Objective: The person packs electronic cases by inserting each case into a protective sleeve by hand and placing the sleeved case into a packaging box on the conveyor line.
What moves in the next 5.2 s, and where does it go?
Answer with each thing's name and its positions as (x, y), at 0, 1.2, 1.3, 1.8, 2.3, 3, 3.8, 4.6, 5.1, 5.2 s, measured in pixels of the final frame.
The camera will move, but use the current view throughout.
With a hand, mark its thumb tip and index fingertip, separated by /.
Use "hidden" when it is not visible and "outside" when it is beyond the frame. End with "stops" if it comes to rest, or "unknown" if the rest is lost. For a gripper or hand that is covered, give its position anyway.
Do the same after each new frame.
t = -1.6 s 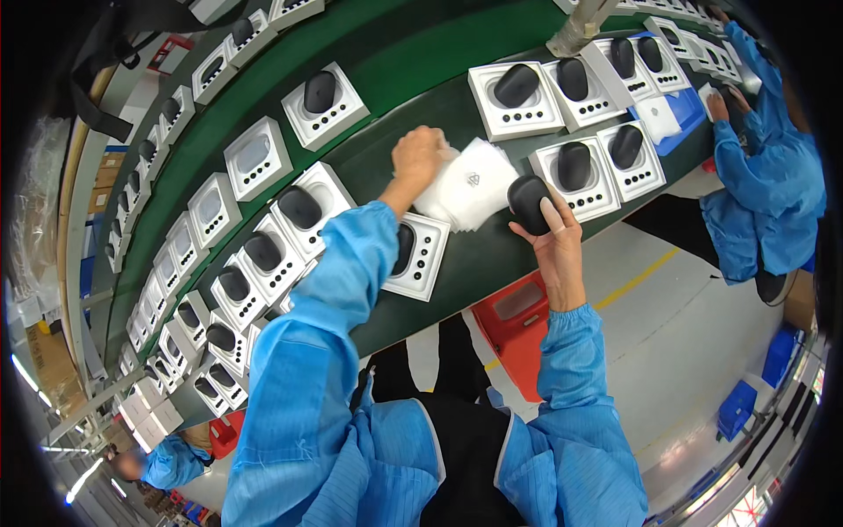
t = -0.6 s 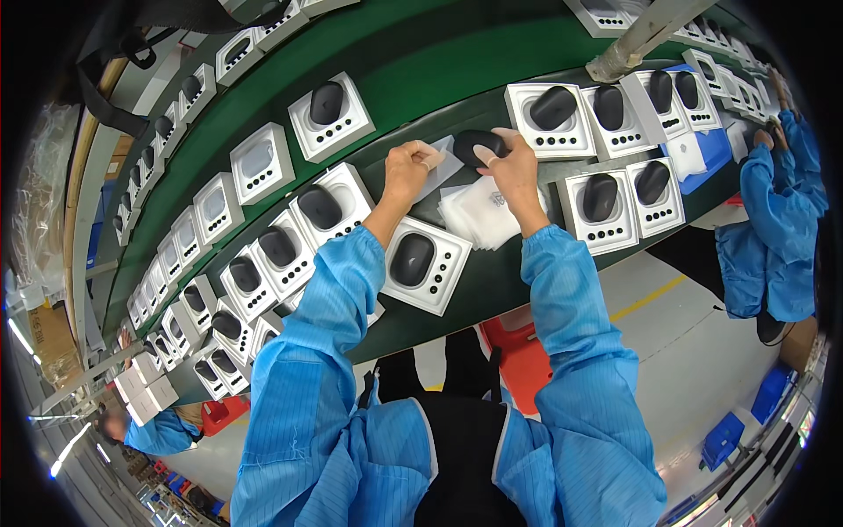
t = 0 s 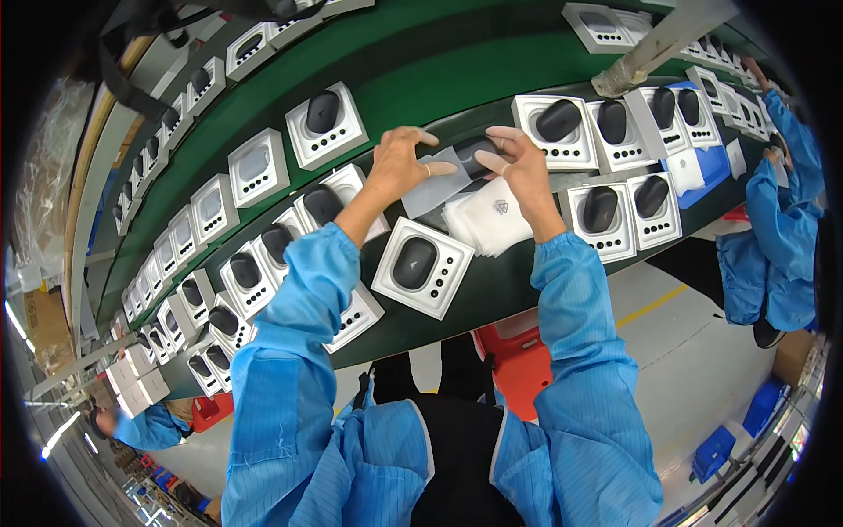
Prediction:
black oval case: (477, 157) (172, 258) (161, 260) (142, 275) (160, 267) (166, 269) hidden hidden hidden hidden
translucent protective sleeve: (435, 184) (176, 269) (163, 266) (140, 277) (158, 267) (165, 269) hidden hidden hidden hidden
black oval case: (323, 111) (323, 111) (323, 111) (323, 111) (323, 111) (323, 111) (323, 111) (265, 157) (584, 195) (597, 216)
left hand: (443, 157)/(428, 142) (161, 253)/(157, 236) (148, 266)/(132, 259) (135, 289)/(131, 288) (157, 264)/(146, 265) (168, 264)/(166, 269) (316, 261)/(317, 248) (317, 251)/(315, 243) (546, 215)/(537, 207) (545, 213)/(535, 204)
right hand: (479, 154)/(486, 135) (170, 253)/(173, 246) (159, 255)/(161, 248) (145, 270)/(149, 259) (186, 235)/(189, 228) (214, 222)/(217, 214) (364, 177)/(365, 146) (267, 161)/(258, 139) (601, 208)/(606, 167) (620, 228)/(617, 186)

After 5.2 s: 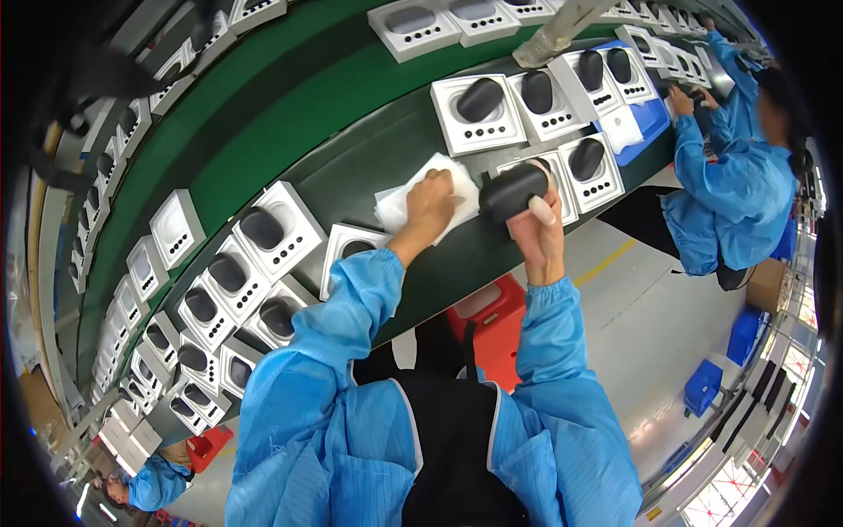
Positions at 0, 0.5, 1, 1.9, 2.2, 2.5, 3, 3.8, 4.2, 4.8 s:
black oval case: (512, 191) (543, 205) (483, 150) (401, 126) (398, 142) (400, 142) (382, 115) (162, 261) (130, 287) (106, 307)
translucent protective sleeve: hidden hidden (391, 144) (366, 152) (363, 155) (366, 152) (357, 147) (160, 311) (125, 313) (101, 319)
left hand: (460, 196)/(448, 189) (453, 193)/(438, 185) (381, 159)/(379, 160) (365, 155)/(363, 159) (365, 155)/(364, 156) (368, 157)/(358, 143) (375, 158)/(365, 138) (216, 232)/(226, 223) (155, 235)/(159, 222) (120, 300)/(118, 295)
right hand: (533, 202)/(527, 158) (560, 198)/(531, 169) (481, 163)/(484, 132) (405, 143)/(419, 118) (402, 155)/(410, 129) (402, 151)/(405, 130) (393, 125)/(389, 96) (233, 261)/(205, 198) (169, 247)/(164, 227) (128, 261)/(130, 253)

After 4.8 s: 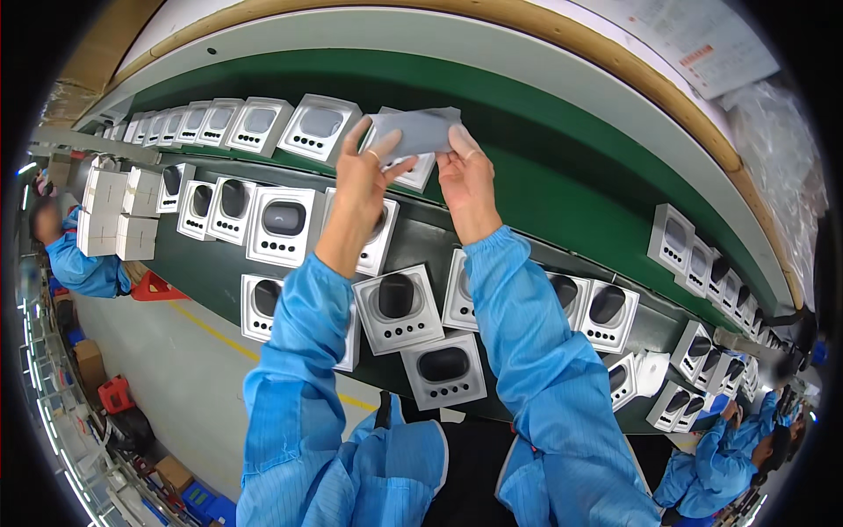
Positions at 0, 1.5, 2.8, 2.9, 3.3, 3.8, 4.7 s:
black oval case: (421, 132) (370, 129) (318, 122) stops
translucent protective sleeve: (414, 133) (369, 128) (318, 122) stops
black oval case: (607, 304) (607, 304) (684, 392) (687, 373) (665, 336) (663, 343) (669, 353)
translucent protective sleeve: hidden hidden (651, 337) (649, 324) (640, 321) (641, 333) (650, 366)
left hand: (398, 138)/(371, 119) (373, 117)/(370, 105) (646, 338)/(646, 336) (645, 324)/(646, 321) (642, 322)/(640, 321) (650, 324)/(659, 307) (670, 350)/(669, 333)
right hand: (457, 130)/(454, 122) (614, 284)/(638, 256) (677, 397)/(689, 384) (679, 379)/(691, 366) (663, 336)/(670, 330) (664, 342)/(667, 329) (658, 369)/(675, 337)

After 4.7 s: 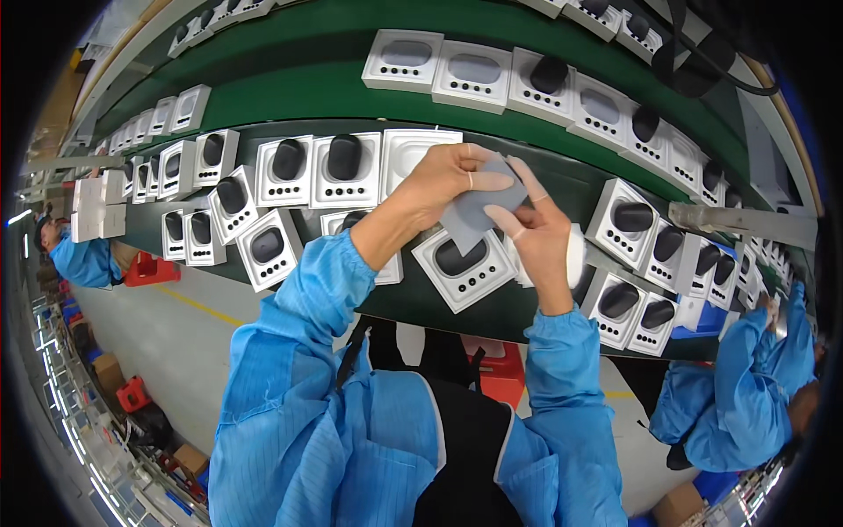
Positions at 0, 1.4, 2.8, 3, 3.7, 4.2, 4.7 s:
black oval case: (498, 184) (424, 153) (441, 124) (329, 61) (264, 61) (271, 62) (271, 62)
translucent protective sleeve: (477, 211) (423, 151) (440, 123) (325, 60) (263, 61) (271, 62) (271, 62)
white packaging box: (416, 161) (416, 161) (436, 133) (329, 73) (264, 67) (272, 67) (272, 67)
black oval case: (548, 74) (548, 74) (548, 74) (548, 74) (451, 39) (620, 236) (637, 295)
left hand: (503, 183)/(505, 164) (423, 162)/(419, 136) (421, 174)/(462, 99) (326, 111)/(357, 34) (250, 99)/(289, 47) (519, 209)/(518, 192) (534, 208)/(532, 202)
right hand: (492, 213)/(512, 164) (444, 216)/(439, 128) (531, 151)/(533, 136) (512, 95)/(532, 78) (472, 57)/(499, 42) (627, 247)/(634, 226) (616, 290)/(621, 268)

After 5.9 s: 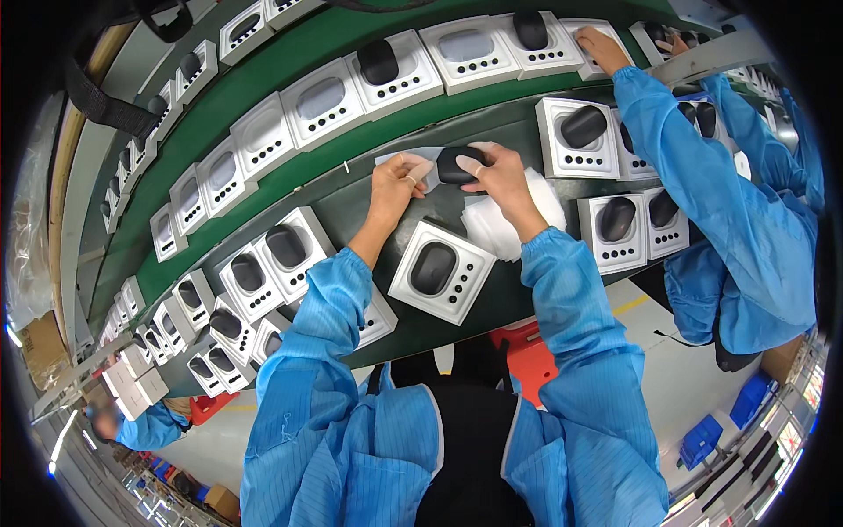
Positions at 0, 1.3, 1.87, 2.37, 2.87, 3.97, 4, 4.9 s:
black oval case: (462, 165) (341, 174) (295, 218) (249, 184) (174, 177) (205, 177) (197, 182) (225, 179)
translucent protective sleeve: (416, 167) (185, 306) (142, 313) (191, 230) (175, 176) (204, 178) (196, 182) (225, 179)
black oval case: (378, 61) (378, 61) (378, 61) (378, 61) hidden (380, 72) (397, 76) (553, 185)
left hand: (428, 165)/(427, 165) (399, 173)/(407, 148) (394, 167)/(400, 145) (328, 159)/(309, 140) (185, 181)/(165, 183) (211, 175)/(196, 176) (205, 180)/(192, 179) (427, 169)/(415, 161)
right hand: (461, 159)/(466, 147) (421, 184)/(418, 118) (405, 192)/(398, 148) (360, 118)/(362, 109) (269, 98)/(268, 87) (380, 66)/(385, 47) (406, 70)/(407, 50) (561, 191)/(564, 154)

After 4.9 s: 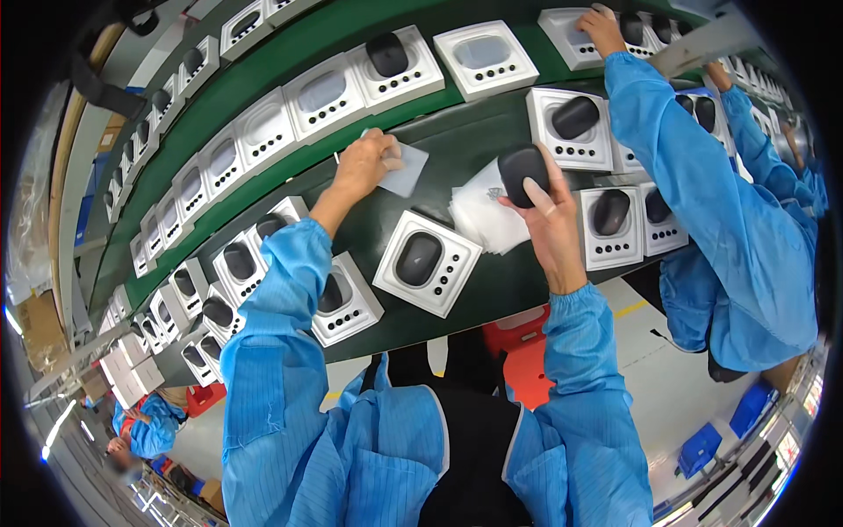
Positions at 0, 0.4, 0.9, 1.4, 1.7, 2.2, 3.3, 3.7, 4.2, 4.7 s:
black oval case: (523, 175) (481, 155) (450, 155) (437, 161) (434, 166) (452, 156) (405, 148) (360, 163) (294, 175) (225, 183)
translucent protective sleeve: (399, 167) (369, 154) (396, 171) (398, 175) (397, 180) (408, 173) (384, 210) (356, 231) (293, 200) (222, 188)
left hand: (405, 167)/(394, 159) (373, 165)/(370, 158) (392, 168)/(392, 166) (395, 167)/(396, 166) (399, 171)/(399, 168) (407, 177)/(400, 174) (384, 171)/(390, 169) (346, 197)/(357, 182) (287, 163)/(291, 139) (212, 204)/(213, 187)
right hand: (529, 181)/(535, 145) (482, 156)/(487, 133) (451, 163)/(454, 132) (438, 166)/(445, 144) (438, 166)/(444, 147) (458, 155)/(466, 138) (410, 185)/(412, 109) (379, 205)/(352, 128) (291, 187)/(286, 144) (229, 166)/(232, 158)

